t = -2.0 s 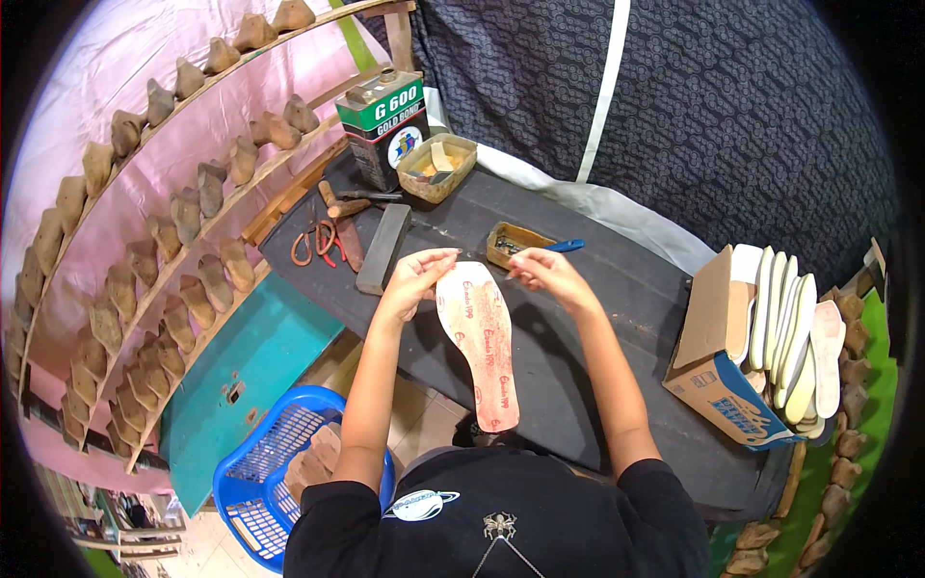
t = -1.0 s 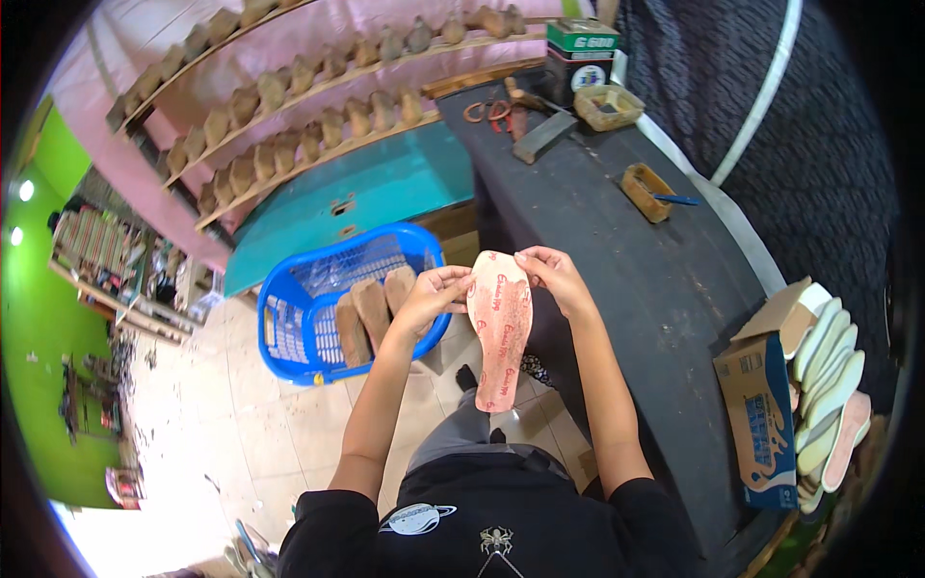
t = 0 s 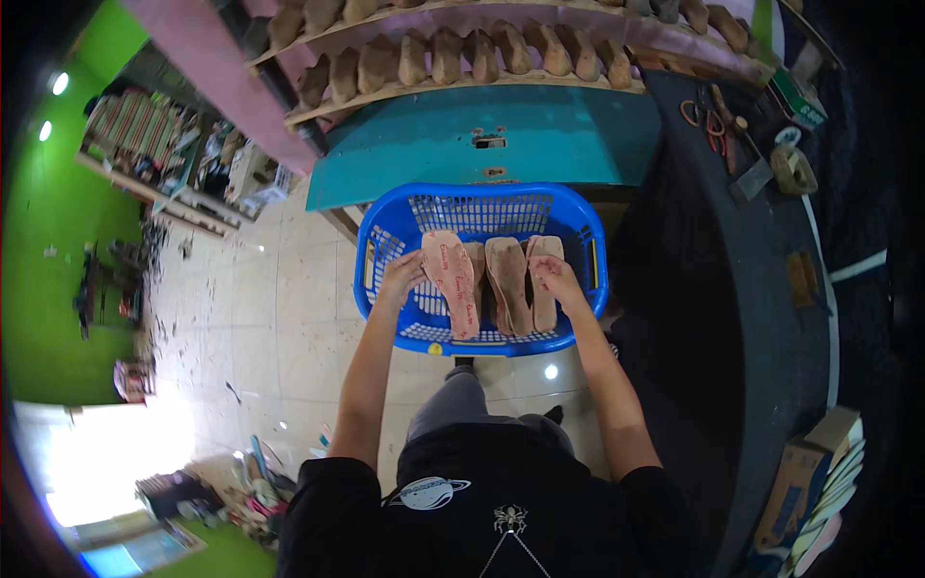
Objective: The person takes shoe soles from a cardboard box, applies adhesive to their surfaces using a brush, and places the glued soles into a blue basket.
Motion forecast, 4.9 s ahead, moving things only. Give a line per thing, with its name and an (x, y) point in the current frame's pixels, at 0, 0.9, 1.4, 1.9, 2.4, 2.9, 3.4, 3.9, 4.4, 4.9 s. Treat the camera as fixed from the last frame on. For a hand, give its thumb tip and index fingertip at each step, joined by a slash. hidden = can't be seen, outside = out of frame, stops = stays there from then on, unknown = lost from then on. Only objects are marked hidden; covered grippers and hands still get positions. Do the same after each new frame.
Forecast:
pink sole with red lettering: (455, 280) (469, 297) (473, 294) (468, 280) stops
left hand: (422, 255)/(427, 254) (457, 270)/(454, 268) (460, 270)/(457, 267) (550, 314)/(554, 300) (722, 429)/(735, 415) (783, 489)/(797, 478) (822, 484)/(833, 481) (828, 479)/(836, 479) (871, 417)/(866, 430) (854, 307)/(853, 319)
right hand: (534, 266)/(530, 266) (513, 278)/(511, 273) (523, 298)/(521, 289) (593, 339)/(598, 329) (719, 463)/(727, 454) (763, 530)/(771, 526) (815, 514)/(814, 528) unknown

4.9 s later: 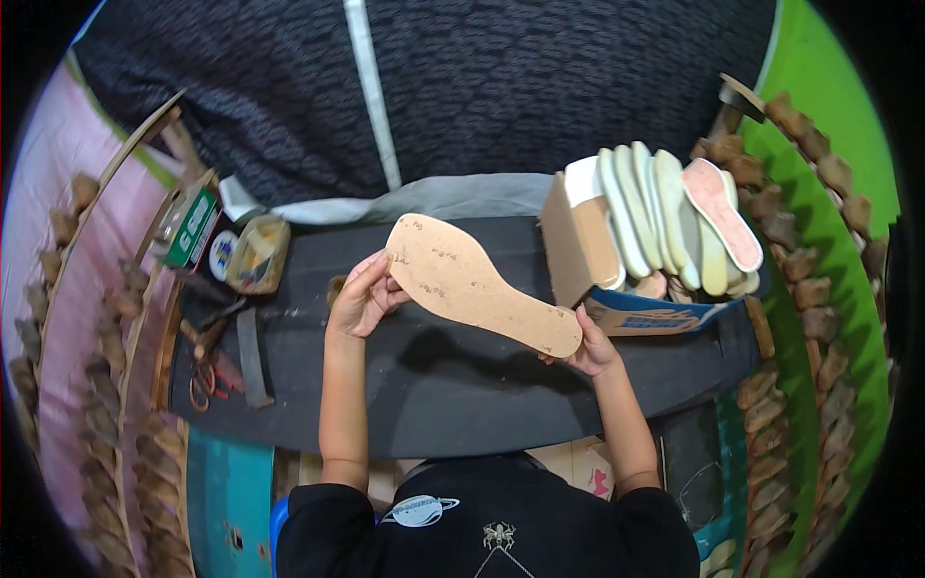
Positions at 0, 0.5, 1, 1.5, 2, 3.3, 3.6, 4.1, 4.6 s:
tan shoe sole: (477, 289) (388, 363) (390, 363) (390, 358) (392, 357) (419, 393) stops
blue-handled brush: (384, 282) (384, 282) (375, 278) (343, 280) (372, 254) (423, 406) (457, 409) (445, 414) (418, 394)
left hand: (384, 257)/(406, 247) (322, 368)/(332, 357) (331, 367)/(341, 360) (333, 358)/(343, 354) (337, 359)/(345, 352) (363, 398)/(358, 384) stops
right hand: (580, 304)/(541, 312) (458, 281)/(453, 276) (380, 265)/(383, 261) (341, 266)/(343, 267) (387, 233)/(384, 237) (454, 391)/(450, 383) (486, 396)/(484, 387) (472, 400)/(471, 390) (440, 377)/(443, 366)

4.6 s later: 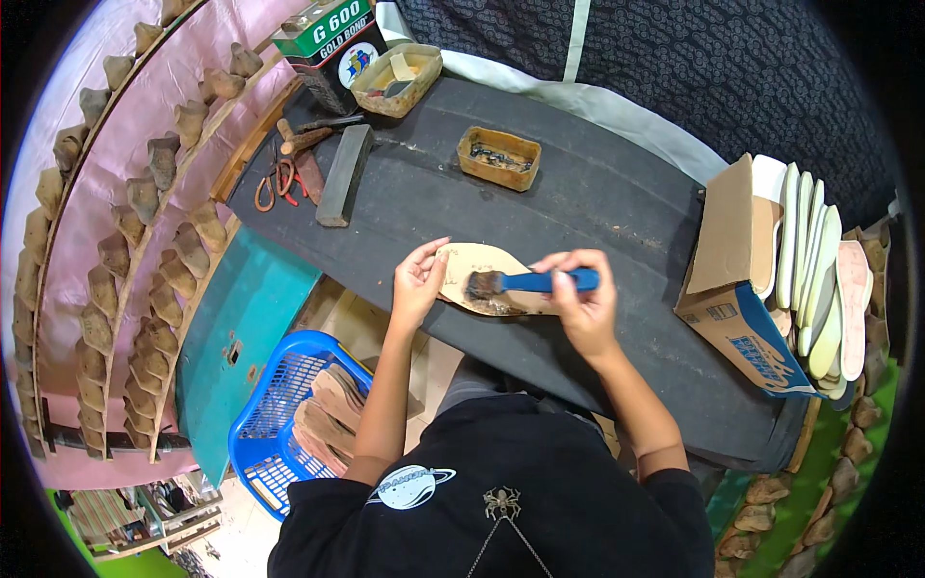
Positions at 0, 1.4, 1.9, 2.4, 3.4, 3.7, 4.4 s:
blue-handled brush: (532, 282) (558, 278) (586, 293) (551, 268) (523, 265) (571, 281) (521, 284)
right hand: (558, 277)/(565, 267) (550, 260)/(572, 247) (596, 271)/(615, 269) (568, 248)/(584, 245) (539, 245)/(557, 243) (573, 249)/(588, 254) (535, 269)/(551, 268)

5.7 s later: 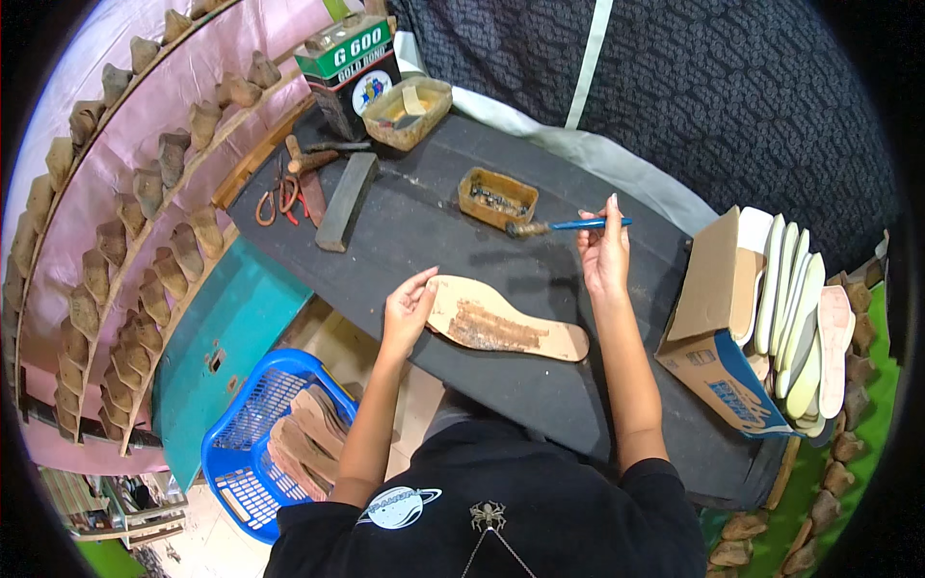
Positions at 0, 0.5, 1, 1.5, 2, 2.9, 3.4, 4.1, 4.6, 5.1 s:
tan shoe sole: (500, 324) (467, 270) (473, 272) (473, 276) (471, 279) (475, 277) (475, 281) (477, 281) (478, 285) (477, 276)
blue-handled brush: (569, 225) (514, 184) (537, 183) (521, 231) (534, 260) (515, 232) (534, 247) (516, 219) (533, 255) (514, 188)
left hand: (434, 287)/(435, 271) (422, 211)/(424, 209) (437, 209)/(439, 210) (439, 213)/(441, 216) (439, 216)/(439, 217) (441, 217)/(444, 217) (441, 221)/(445, 218) (444, 223)/(447, 220) (444, 223)/(447, 221) (439, 211)/(446, 208)
right hand: (613, 202)/(600, 213) (519, 166)/(523, 170) (553, 166)/(554, 167) (543, 220)/(548, 222) (534, 235)/(546, 240) (537, 224)/(543, 231) (546, 224)/(553, 235) (533, 204)/(537, 218) (547, 225)/(556, 238) (528, 173)/(532, 173)

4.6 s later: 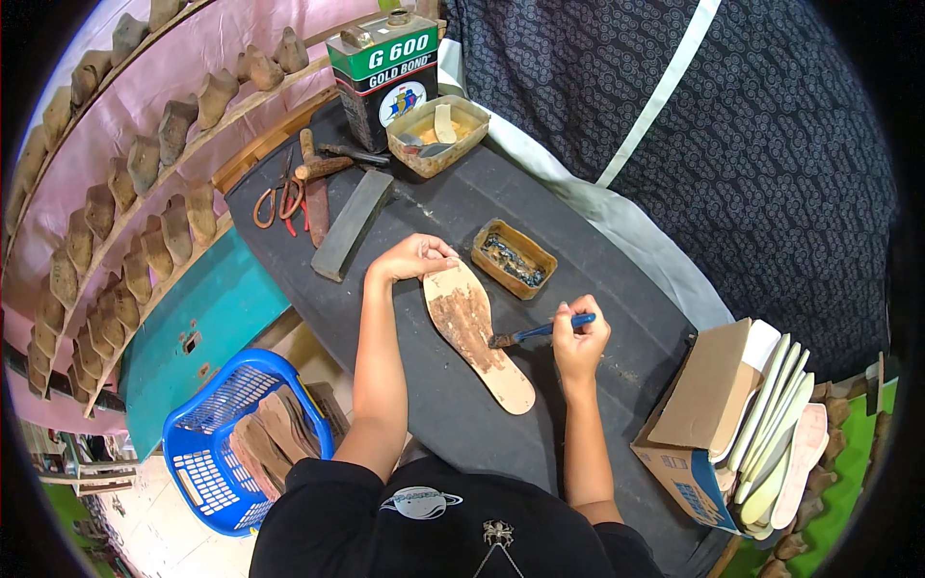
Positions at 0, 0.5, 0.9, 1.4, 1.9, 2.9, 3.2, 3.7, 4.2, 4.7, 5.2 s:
blue-handled brush: (541, 331) (536, 248) (529, 242) (572, 306) (553, 370) (529, 377) (537, 389) (526, 407) (542, 415) stops
left hand: (453, 266)/(456, 262) (450, 251)/(458, 247) stops
right hand: (563, 303)/(569, 318) (555, 237)/(559, 235) (540, 230)/(545, 226) (614, 282)/(612, 290) (573, 347)/(583, 357) (546, 375)/(558, 384) (544, 378)/(559, 388) (529, 398)/(542, 406) (546, 400)/(558, 409) (551, 405)/(562, 412) (565, 404)/(572, 411)

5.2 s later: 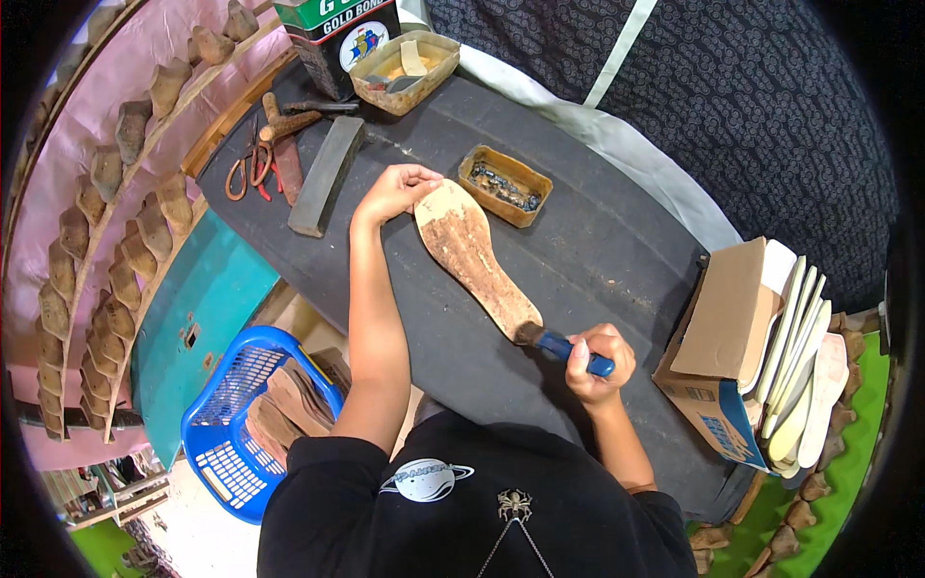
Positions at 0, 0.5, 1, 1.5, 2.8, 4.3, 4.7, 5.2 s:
blue-handled brush: (561, 348) (565, 358) (561, 373) (569, 352) (595, 324) (570, 338) (575, 351) (559, 362)
right hand: (580, 338)/(589, 346) (582, 357)/(595, 362) (575, 377)/(589, 380) (584, 344)/(592, 342) (630, 299)/(624, 304) (573, 329)/(589, 344) (586, 339)/(600, 355) (557, 351)/(581, 365)

